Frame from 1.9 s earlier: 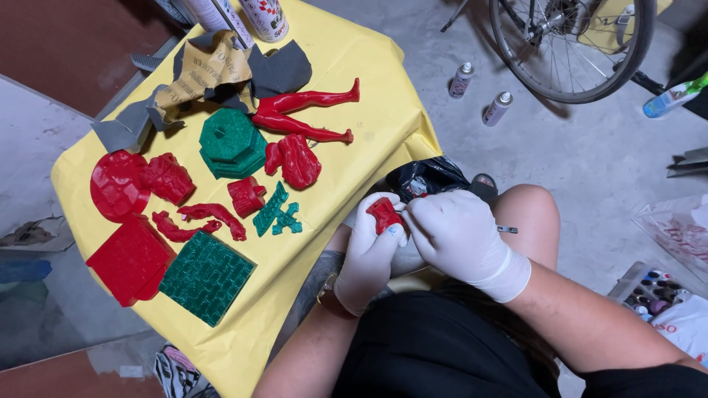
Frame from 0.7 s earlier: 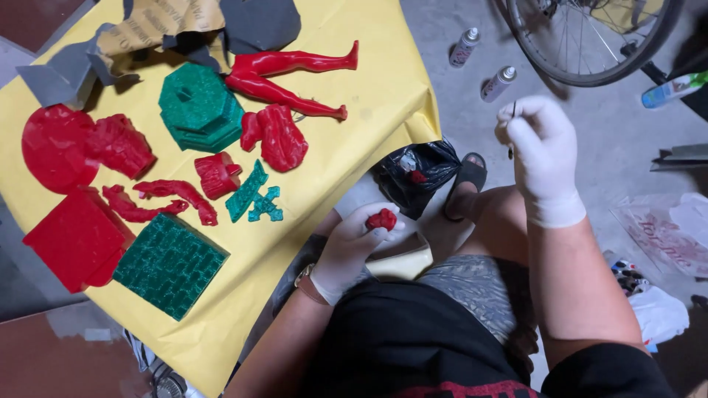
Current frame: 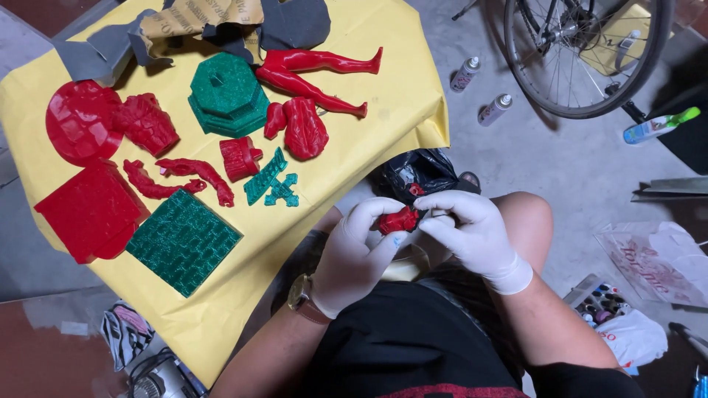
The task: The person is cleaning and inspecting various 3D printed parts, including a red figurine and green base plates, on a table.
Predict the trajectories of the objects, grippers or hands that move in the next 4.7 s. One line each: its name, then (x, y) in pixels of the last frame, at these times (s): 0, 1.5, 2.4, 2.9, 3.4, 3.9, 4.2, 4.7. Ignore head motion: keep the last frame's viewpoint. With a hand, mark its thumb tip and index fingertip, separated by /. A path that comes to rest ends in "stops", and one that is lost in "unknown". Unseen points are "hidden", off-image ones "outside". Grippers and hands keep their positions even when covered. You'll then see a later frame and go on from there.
red figurine head: (397, 221) (387, 199) (375, 187) (373, 183) (347, 206) (289, 304) (197, 364) (119, 387)
thin metal file: (434, 212) (463, 154) (461, 141) (460, 135) (471, 148) (244, 44) (128, 74) (19, 101)
left hand: (404, 232)/(399, 199) (386, 205)/(392, 183) (368, 191)/(375, 165) (362, 188)/(377, 159) (337, 210)/(343, 181) (289, 310)/(284, 287) (203, 367)/(183, 343) (118, 391)/(109, 368)
right hand: (422, 221)/(419, 206) (449, 155)/(448, 158) (441, 171)/(438, 167) (456, 134)/(451, 144) (479, 118)/(474, 113) (243, 36)/(226, 31) outside (28, 162)/(38, 162)

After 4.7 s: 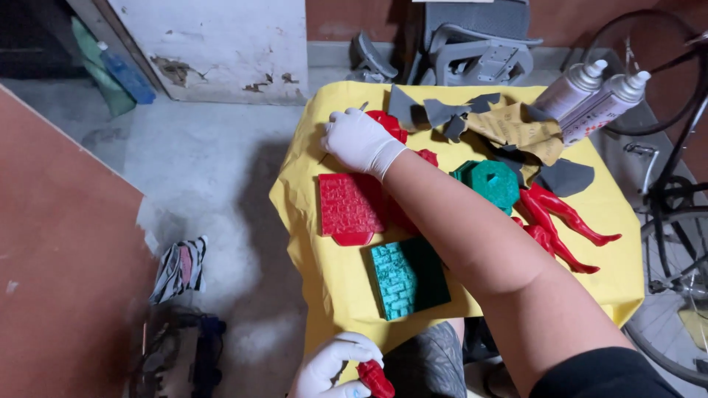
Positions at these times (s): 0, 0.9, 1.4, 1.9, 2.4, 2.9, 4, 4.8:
red figurine head: (375, 379) (421, 298) (600, 243) (618, 261) (622, 274) (628, 281) (646, 272) (683, 289)
thin metal file: (361, 108) (343, 133) stops
red figurine torso: (426, 159) (436, 157) (531, 252) (543, 267) (540, 272) (573, 283) (546, 276) (577, 293)
left hand: (371, 382)/(372, 356) (412, 307)/(422, 278) (588, 253)/(618, 219) (605, 258)/(647, 240) (608, 274)/(650, 261) (623, 302)/(637, 254) (640, 298)/(665, 253) (661, 347)/(697, 268)
right hand: (335, 145)/(334, 146) (444, 189)/(455, 149) (541, 288)/(593, 246) (560, 303)/(612, 263) (551, 304)/(609, 268) (574, 303)/(674, 298) (562, 310)/(599, 270) (625, 329)/(604, 274)

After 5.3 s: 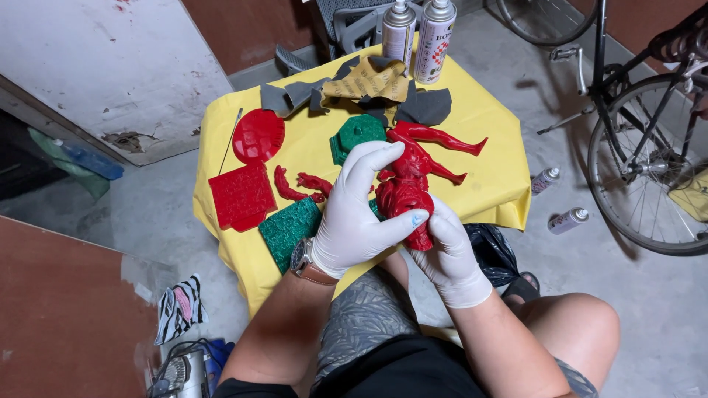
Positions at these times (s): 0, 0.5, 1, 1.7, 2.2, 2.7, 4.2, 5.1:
red figurine head: (408, 164) (406, 162) (405, 170) (389, 169) (390, 170) (390, 162) (245, 151) (266, 168)
red figurine torso: (406, 206) (405, 205) (403, 207) (403, 211) (402, 208) (401, 196) (271, 180) (293, 200)
long red figurine arm: (314, 184) (314, 184) (314, 184) (314, 184) (314, 184) (314, 184) (314, 184) (294, 200)
left hand: (421, 216)/(403, 143) (411, 213)/(392, 146) (405, 212)/(403, 150) (398, 191)/(381, 151) (387, 184)/(382, 152) (390, 184)/(387, 141) (272, 184)/(234, 130) (289, 209)/(263, 146)
right hand: (429, 217)/(405, 183) (425, 219)/(405, 189) (398, 229)/(420, 182) (391, 228)/(406, 188) (386, 228)/(406, 185) (383, 209)/(417, 169) (390, 186)/(387, 168) (343, 194)/(339, 167)

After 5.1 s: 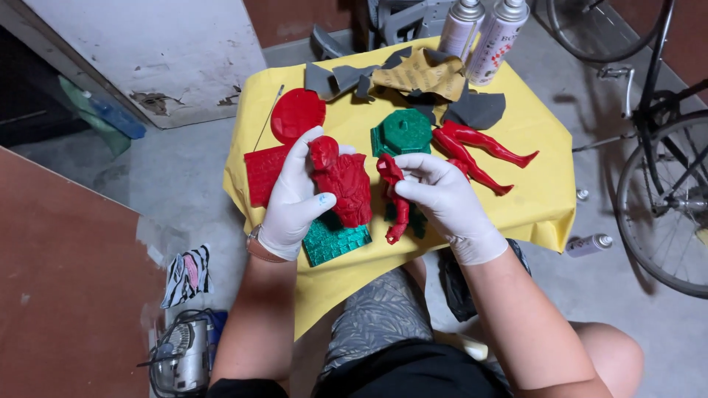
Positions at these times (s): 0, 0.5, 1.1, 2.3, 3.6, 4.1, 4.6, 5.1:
red figurine head: (323, 153) (330, 154) (335, 161) (364, 187) (414, 146) (433, 141) (519, 106) (538, 114)
red figurine torso: (345, 190) (352, 192) (359, 202) (391, 220) (409, 185) (421, 177) (487, 141) (498, 144)
long red figurine arm: (397, 199) (401, 202) (398, 200) (420, 203) (445, 180) (455, 178) hidden hidden
left hand: (341, 199)/(321, 129) (347, 204)/(328, 131) (347, 213)/(333, 139) (382, 241)/(363, 163) (413, 194)/(417, 120) (419, 192)/(424, 115) (321, 160)/(315, 151) (343, 150)/(325, 143)
right hand: (394, 190)/(393, 162) (394, 195)/(396, 164) (387, 204)/(397, 170) (418, 208)/(422, 191) (404, 215)/(425, 112) (408, 203)/(444, 115) (465, 174)/(542, 82) (473, 177)/(563, 93)

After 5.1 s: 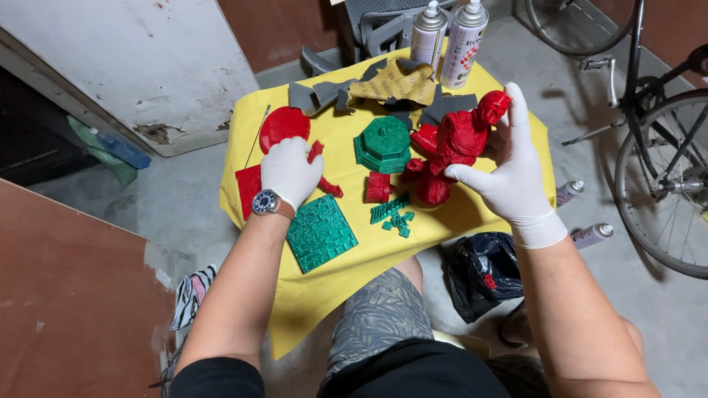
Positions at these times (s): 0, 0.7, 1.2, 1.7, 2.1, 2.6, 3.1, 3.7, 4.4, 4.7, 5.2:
red figurine head: (492, 107) (464, 124) (457, 128) (448, 133) (452, 135) (453, 139) (453, 139) (425, 134) (387, 110) (362, 124) (359, 119)
red figurine torso: (460, 139) (438, 162) (431, 161) (431, 173) (429, 176) (428, 174) (426, 180) (410, 178) (383, 144) (367, 153) (367, 149)
bent red figurine arm: (321, 177) (406, 168) (402, 182) (391, 169) (397, 173) (395, 174) (397, 195) (384, 190) (357, 139) (353, 145) (346, 155)
left hand: (324, 159)/(308, 154) (416, 166)/(401, 145) (404, 157)/(394, 149) (391, 172)/(396, 150) (407, 178)/(400, 151) (403, 174)/(400, 151) (412, 183)/(398, 153) (404, 184)/(404, 146) (371, 149)/(349, 118) (384, 161)/(359, 119) (381, 159)/(358, 122)
right hand: (441, 172)/(512, 86) (427, 193)/(477, 104) (414, 196)/(474, 105) (424, 204)/(458, 108) (416, 205)/(461, 110) (408, 206)/(464, 116) (425, 213)/(465, 114) (413, 209)/(432, 109) (368, 178)/(392, 85) (367, 174)/(366, 99) (364, 181)/(373, 91)

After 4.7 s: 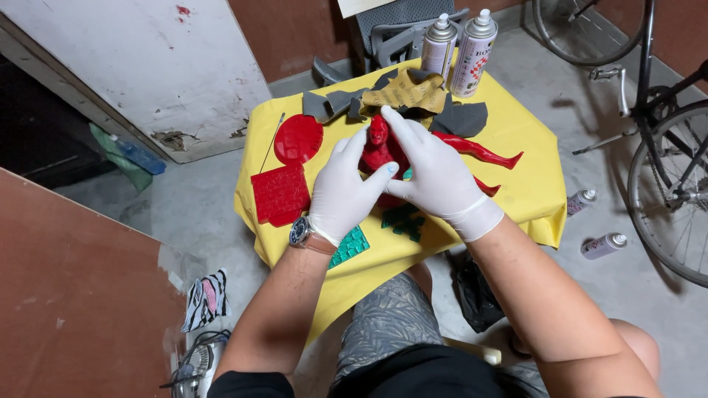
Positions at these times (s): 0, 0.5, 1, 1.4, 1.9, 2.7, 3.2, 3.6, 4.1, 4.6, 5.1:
red figurine head: (377, 130) (375, 126) (363, 120) (359, 113) (334, 97) (314, 71) (349, 83) (358, 93) (358, 97) (324, 83) (300, 93)
red figurine torso: (382, 158) (381, 155) (377, 153) (373, 145) (351, 129) (338, 105) (361, 109) (366, 120) (366, 121) (345, 107) (323, 118)
long red figurine arm: hidden hidden (397, 143) hidden hidden hidden hidden (392, 120) (393, 120) (402, 114) (398, 128)
bent red figurine arm: (369, 150) (362, 159) (355, 151) (352, 143) (329, 128) (314, 103) hidden hidden hidden hidden hidden
green octagonal pedestal: (407, 172) (407, 172) (407, 172) (407, 172) (393, 151) (371, 156) stops
left hand: (398, 166)/(374, 125) (395, 164)/(373, 128) (385, 154)/(365, 121) (382, 147)/(363, 114) (358, 129)/(340, 98) (336, 99)/(319, 78) (367, 110)/(348, 82) (374, 119)/(353, 91) (374, 122)/(354, 94) (346, 110)/(332, 90) (326, 119)/(302, 93)
right hand: (380, 178)/(382, 106) (378, 186)/(388, 99) (399, 157)/(391, 121) (409, 140)/(394, 117) (408, 149)/(403, 125) (379, 169)/(380, 150) (382, 170)/(384, 151) (382, 170)/(384, 153) (392, 136)/(409, 114) (413, 106)/(411, 94) (404, 129)/(409, 125)

